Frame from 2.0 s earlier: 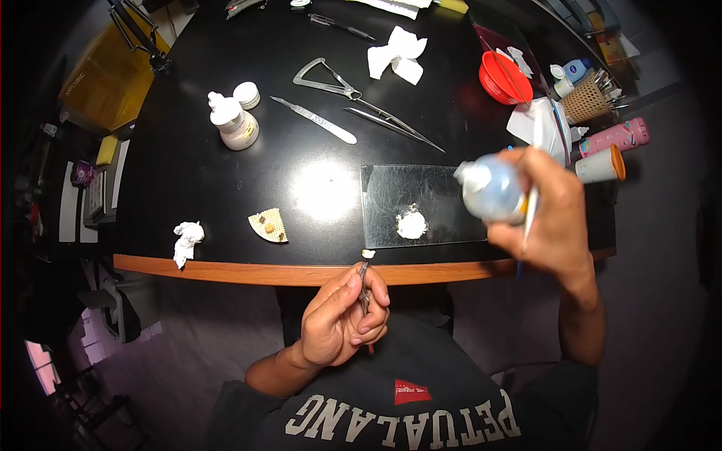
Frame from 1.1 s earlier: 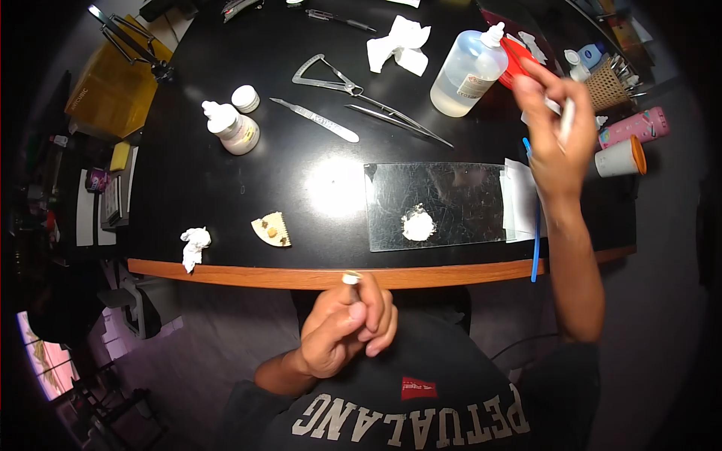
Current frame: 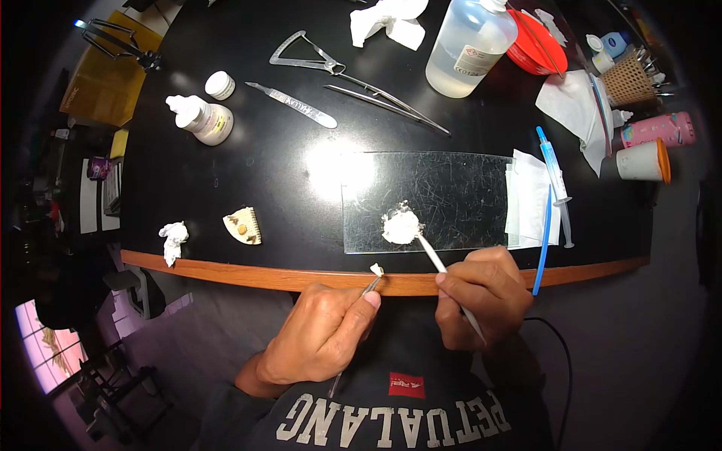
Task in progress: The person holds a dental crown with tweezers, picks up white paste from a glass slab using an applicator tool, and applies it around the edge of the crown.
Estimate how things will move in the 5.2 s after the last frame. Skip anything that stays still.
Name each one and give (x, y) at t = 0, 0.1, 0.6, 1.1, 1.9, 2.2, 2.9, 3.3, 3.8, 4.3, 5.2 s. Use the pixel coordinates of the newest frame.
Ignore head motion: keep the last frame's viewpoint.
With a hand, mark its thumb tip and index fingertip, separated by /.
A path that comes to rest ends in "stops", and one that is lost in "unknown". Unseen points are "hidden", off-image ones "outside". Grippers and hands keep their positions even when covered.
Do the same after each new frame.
white applicator tool: (449, 282) (448, 282) (447, 283) (446, 285) (441, 302) (442, 289) (415, 315) stops
metal tweezers: (358, 324) (358, 324) (359, 328) (366, 331) (380, 326) (383, 326) (383, 331) stops
small dental crown: (377, 269) (377, 270) (376, 274) (369, 268) stops
left hand: (373, 300)/(365, 324) (374, 301)/(366, 325) (375, 298)/(364, 341) (372, 292)/(380, 331) (375, 293)/(394, 323) (377, 296)/(397, 323) stops
right hand: (448, 287)/(442, 277) (446, 289)/(440, 279) (446, 288)/(437, 279) (443, 293)/(433, 282) (440, 312)/(434, 306) (438, 297)/(432, 283) (416, 328)/(413, 330) (408, 330)/(410, 330) (406, 330)/(409, 330) (404, 335)/(409, 330) (400, 346)/(409, 331)

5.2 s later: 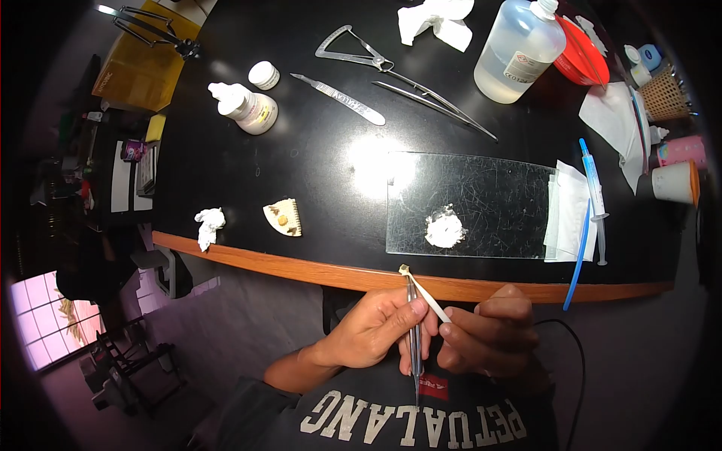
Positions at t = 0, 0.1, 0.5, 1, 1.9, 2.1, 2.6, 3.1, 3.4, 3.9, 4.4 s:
white applicator tool: (448, 321) (452, 322) (455, 325) (456, 324) (493, 314) (488, 296) (485, 294) (458, 321) (455, 318) (449, 312) (451, 311)
metal tweezers: (415, 334) (415, 334) (413, 337) (413, 336) (362, 289) (370, 315) (392, 299) (387, 314) (394, 291) stops
small dental crown: (404, 269) (405, 271) (408, 276) (407, 276) (348, 288) (372, 303) (414, 286) (397, 264) stops
left hand: (416, 299)/(434, 328) (418, 300)/(433, 327) (427, 305)/(435, 328) (426, 304)/(436, 326) (395, 285)/(401, 281) (389, 298)/(388, 313) (392, 301)/(391, 308) (396, 296)/(412, 309) (399, 289)/(415, 300) stops
right hand: (431, 350)/(443, 335) (436, 352)/(448, 336) (436, 363)/(448, 339) (436, 362)/(449, 338) (492, 326)/(491, 322) (483, 304)/(485, 293) (484, 300)/(479, 290) (456, 331)/(454, 329) (452, 330)/(449, 328) (447, 325)/(446, 320) (449, 323)/(446, 318)

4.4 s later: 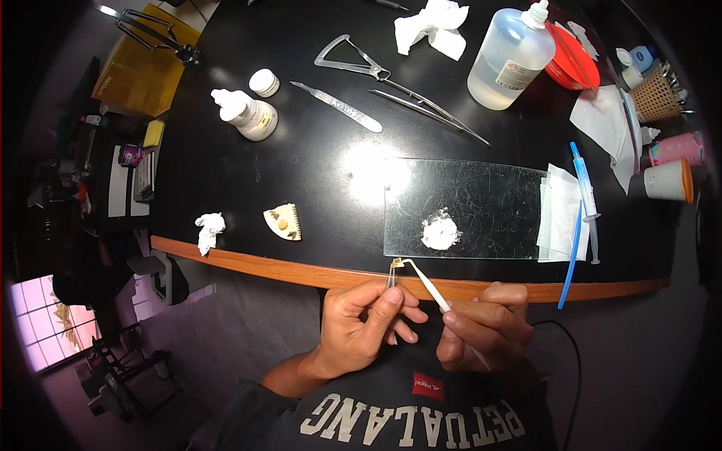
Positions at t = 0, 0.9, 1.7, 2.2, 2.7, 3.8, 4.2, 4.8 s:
white applicator tool: (448, 310) (441, 315) (442, 313) (441, 315) (441, 314) (441, 314) (439, 316) (482, 321)
metal tweezers: (390, 291) (375, 311) (375, 310) (377, 307) (385, 290) (386, 290) (388, 290) (358, 279)
small dental crown: (397, 263) (392, 266) (392, 266) (392, 264) (394, 262) (394, 262) (395, 263) (358, 257)
left hand: (392, 288)/(412, 302) (363, 283)/(400, 315) (364, 282)/(399, 315) (369, 283)/(402, 313) (381, 285)/(410, 305) (390, 292)/(416, 296) (392, 293)/(417, 293) (367, 292)/(398, 278)
right hand: (446, 322)/(443, 317) (442, 325)/(437, 324) (443, 321)/(439, 318) (442, 325)/(437, 325) (441, 324)/(435, 323) (440, 325)/(436, 324) (438, 327)/(434, 326) (481, 331)/(482, 327)

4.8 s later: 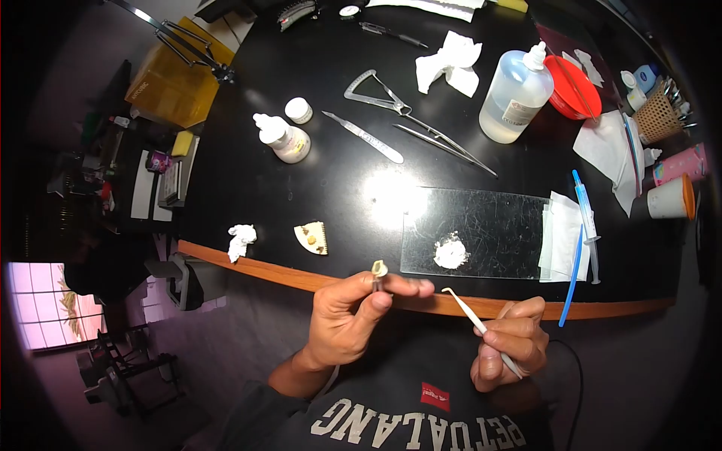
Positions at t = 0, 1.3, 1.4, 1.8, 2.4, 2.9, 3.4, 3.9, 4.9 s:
white applicator tool: (484, 330) (485, 327) (484, 327) (490, 324) (516, 281) (477, 308) (477, 308) (447, 324) (432, 316)
metal tweezers: (378, 288) (370, 319) (369, 320) (384, 315) (394, 310) (396, 309) (396, 308) (405, 302) (399, 291)
small dental crown: (379, 268) (380, 273) (379, 273) (396, 260) (408, 263) (409, 281) (412, 270) (414, 273) (402, 267)
left hand: (385, 298)/(412, 288) (361, 281)/(361, 331) (360, 282)/(361, 331) (380, 296)/(426, 278) (400, 304)/(428, 276) (401, 317)/(404, 300) (404, 300)/(409, 298) (404, 298)/(415, 296) (398, 291)/(407, 311)
right hand: (483, 341)/(484, 335) (484, 339)/(484, 331) (484, 339)/(484, 331) (489, 338)/(491, 328) (513, 294)/(509, 272) (473, 302)/(476, 296) (471, 307)/(473, 297) (441, 332)/(444, 323) (426, 325)/(428, 318)

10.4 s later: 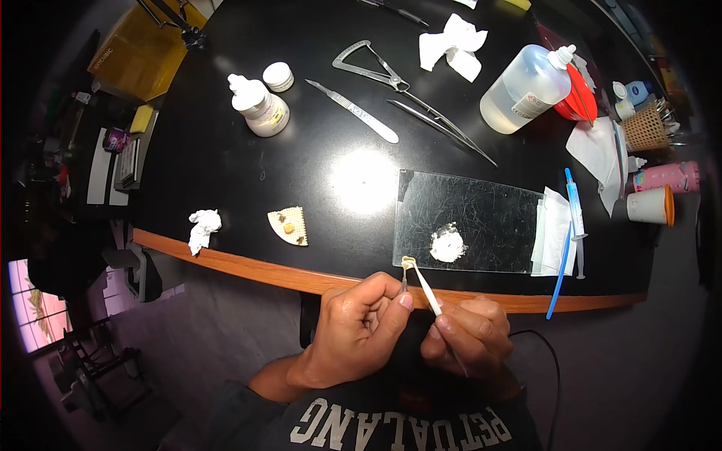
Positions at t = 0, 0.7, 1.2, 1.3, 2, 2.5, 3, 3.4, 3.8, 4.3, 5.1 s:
white applicator tool: (440, 316) (458, 309) (467, 306) (469, 306) (449, 318) (452, 316) (464, 315) (472, 310) (453, 315) stops
left hand: (409, 297)/(408, 304) (397, 288)/(403, 311) (405, 292)/(385, 313) (401, 291)/(388, 307) stops
right hand: (426, 326)/(435, 319) (450, 318)/(458, 310) (459, 305)/(463, 294) (462, 304)/(465, 295) (439, 325)/(442, 321) (442, 325)/(442, 320) (455, 322)/(458, 315) (462, 311)/(466, 303) (445, 324)/(446, 320) stops

